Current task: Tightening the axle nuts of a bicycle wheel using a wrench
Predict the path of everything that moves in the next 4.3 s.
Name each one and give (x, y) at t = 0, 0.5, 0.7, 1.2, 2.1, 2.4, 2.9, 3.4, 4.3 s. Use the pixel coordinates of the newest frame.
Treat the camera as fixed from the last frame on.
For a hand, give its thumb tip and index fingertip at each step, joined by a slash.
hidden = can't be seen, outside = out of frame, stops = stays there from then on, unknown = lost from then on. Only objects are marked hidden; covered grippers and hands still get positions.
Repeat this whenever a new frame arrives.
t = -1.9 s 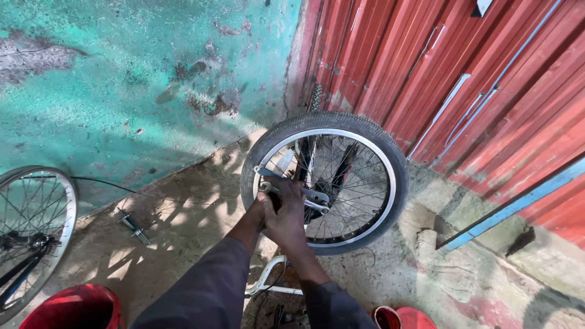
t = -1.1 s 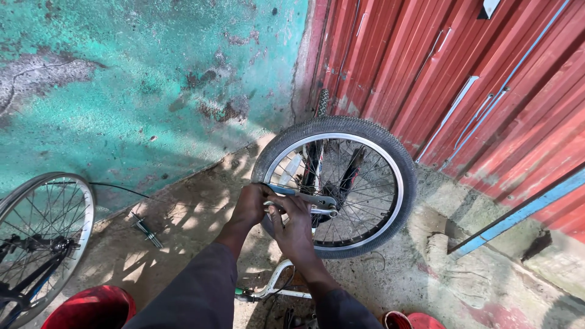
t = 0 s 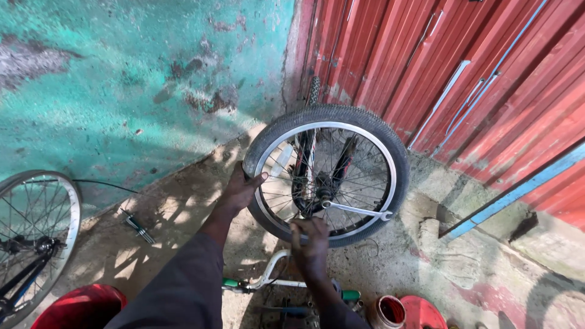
blue-handled flat wrench: (285, 311) (285, 311) (285, 311) (287, 303) (263, 250) (280, 192) (296, 180) (312, 171) (307, 171)
silver combination wrench: (357, 210) (298, 213) (321, 220) (313, 223) (313, 228) (332, 220) (337, 216) stops
left hand: (265, 173)/(248, 162) (269, 181)/(244, 171) (264, 196)/(241, 187) (277, 303)/(274, 302) (261, 219)/(258, 222) (251, 182)/(254, 176) (258, 167)/(262, 162) (265, 161)/(270, 157) (264, 162)/(268, 161)
right hand: (294, 227)/(293, 225) (314, 209)/(308, 201) (319, 212)/(313, 214) (306, 239)/(301, 235) (311, 237)/(311, 243) (340, 239)/(344, 237) (354, 233)/(360, 234) (349, 231)/(356, 232) (347, 224)/(350, 230)

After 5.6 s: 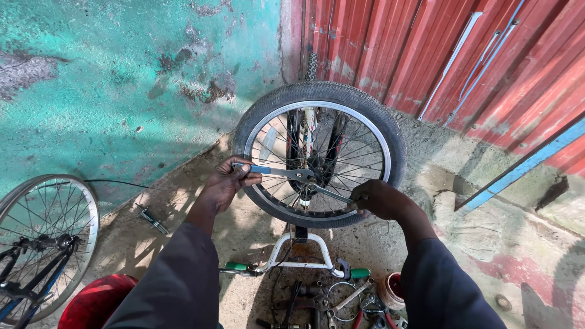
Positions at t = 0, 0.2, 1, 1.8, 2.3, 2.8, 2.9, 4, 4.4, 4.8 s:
blue-handled flat wrench: (276, 171) (278, 171) (281, 170) (279, 175) (281, 180) (284, 183) (287, 183) (279, 169) stops
left hand: (249, 166)/(252, 165) (252, 164)/(255, 163) (261, 162)/(248, 167) (253, 164)/(228, 153) (261, 170)/(249, 186) (281, 193)/(264, 178) (279, 198)/(269, 187) (258, 163)/(239, 160) (255, 158)/(241, 163) (260, 155)/(227, 150)
right hand: (356, 204)/(351, 205) (357, 204)/(351, 205) (361, 198)/(359, 203) (362, 187)/(363, 189) (362, 187)/(365, 190) (361, 186)/(365, 191) (362, 187)/(365, 190) (360, 196)/(361, 199) stops

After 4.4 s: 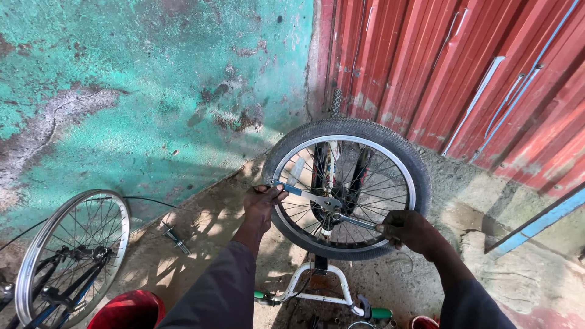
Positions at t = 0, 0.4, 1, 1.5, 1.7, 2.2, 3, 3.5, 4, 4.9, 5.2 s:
silver combination wrench: (366, 224) (365, 225) (378, 221) (322, 219) (327, 239) (360, 239) (318, 216) (370, 232) (377, 218) (322, 236) (325, 242)
bicycle wheel with black tire: (346, 189) (345, 189) (340, 195) (338, 195) (339, 194) (338, 191) (336, 188) stops
left hand: (281, 185)/(268, 189) (286, 183)/(255, 176) (284, 196)/(276, 191) (284, 193)/(275, 186) (282, 195)/(277, 185) (283, 195)/(277, 184) (287, 195)/(277, 182) (284, 197)/(275, 185) stops
right hand: (383, 229)/(384, 232) (383, 229)/(383, 232) (410, 211)/(404, 214) (277, 228)/(288, 221) (267, 280)/(293, 279) (333, 254)/(333, 244) (256, 231)/(282, 210) (349, 257)/(368, 249) (427, 201)/(398, 206) (297, 256)/(296, 247) (358, 223)/(346, 226)

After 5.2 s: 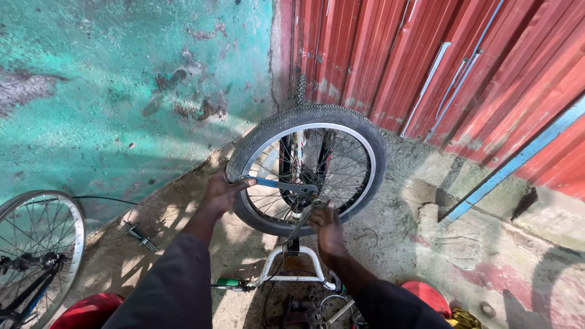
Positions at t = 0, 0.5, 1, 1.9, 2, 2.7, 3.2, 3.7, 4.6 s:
silver combination wrench: (301, 224) (330, 214) (304, 228) (327, 210) (326, 208) (312, 229) (294, 220) (294, 224) (324, 236)
left hand: (258, 182)/(246, 173) (256, 186)/(244, 177) (256, 181)/(244, 171) (261, 176)/(248, 170) (262, 175)/(249, 170) (267, 172)/(250, 169) (266, 173)/(250, 170) (268, 173)/(253, 169) (269, 168)/(252, 166)
right hand: (331, 203)/(319, 207) (311, 206)/(319, 218) (325, 205)/(309, 213) (319, 208)/(322, 220) (323, 209)/(324, 209) (336, 202)/(321, 212) (329, 203)/(313, 203) (333, 199)/(312, 208) (336, 201)/(325, 212)

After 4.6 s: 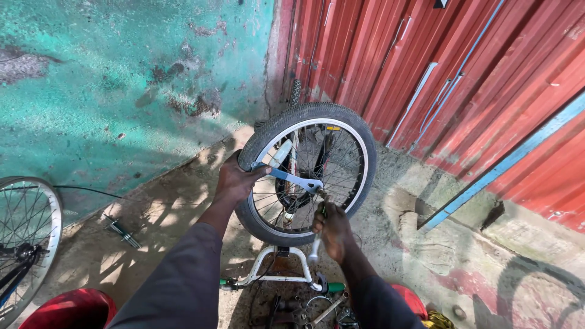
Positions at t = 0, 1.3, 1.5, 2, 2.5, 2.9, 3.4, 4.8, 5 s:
silver combination wrench: (318, 234) (346, 225) (309, 230) (294, 208) (289, 213) (301, 225) (288, 207) (312, 221) (302, 225)
right hand: (331, 202)/(321, 211) (336, 196)/(332, 215) (328, 203)/(310, 215) (328, 199)/(315, 196) (319, 195)/(309, 200) (324, 206)/(310, 205) (316, 197)/(308, 195) (326, 201)/(313, 213) (327, 200)/(314, 207)

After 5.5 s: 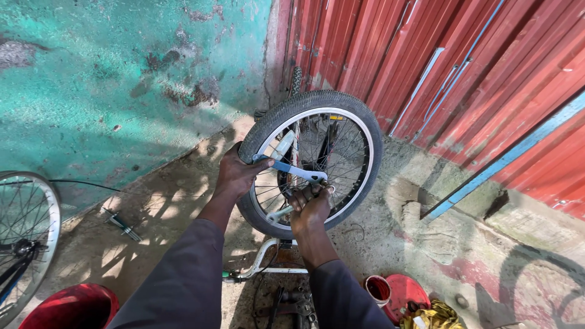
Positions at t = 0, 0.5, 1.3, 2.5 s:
silver combination wrench: (297, 206) (344, 188) (313, 221) (298, 205)
right hand: (332, 191)/(315, 192) (334, 191)/(348, 197) (333, 196)/(319, 200) (336, 187)/(320, 190)

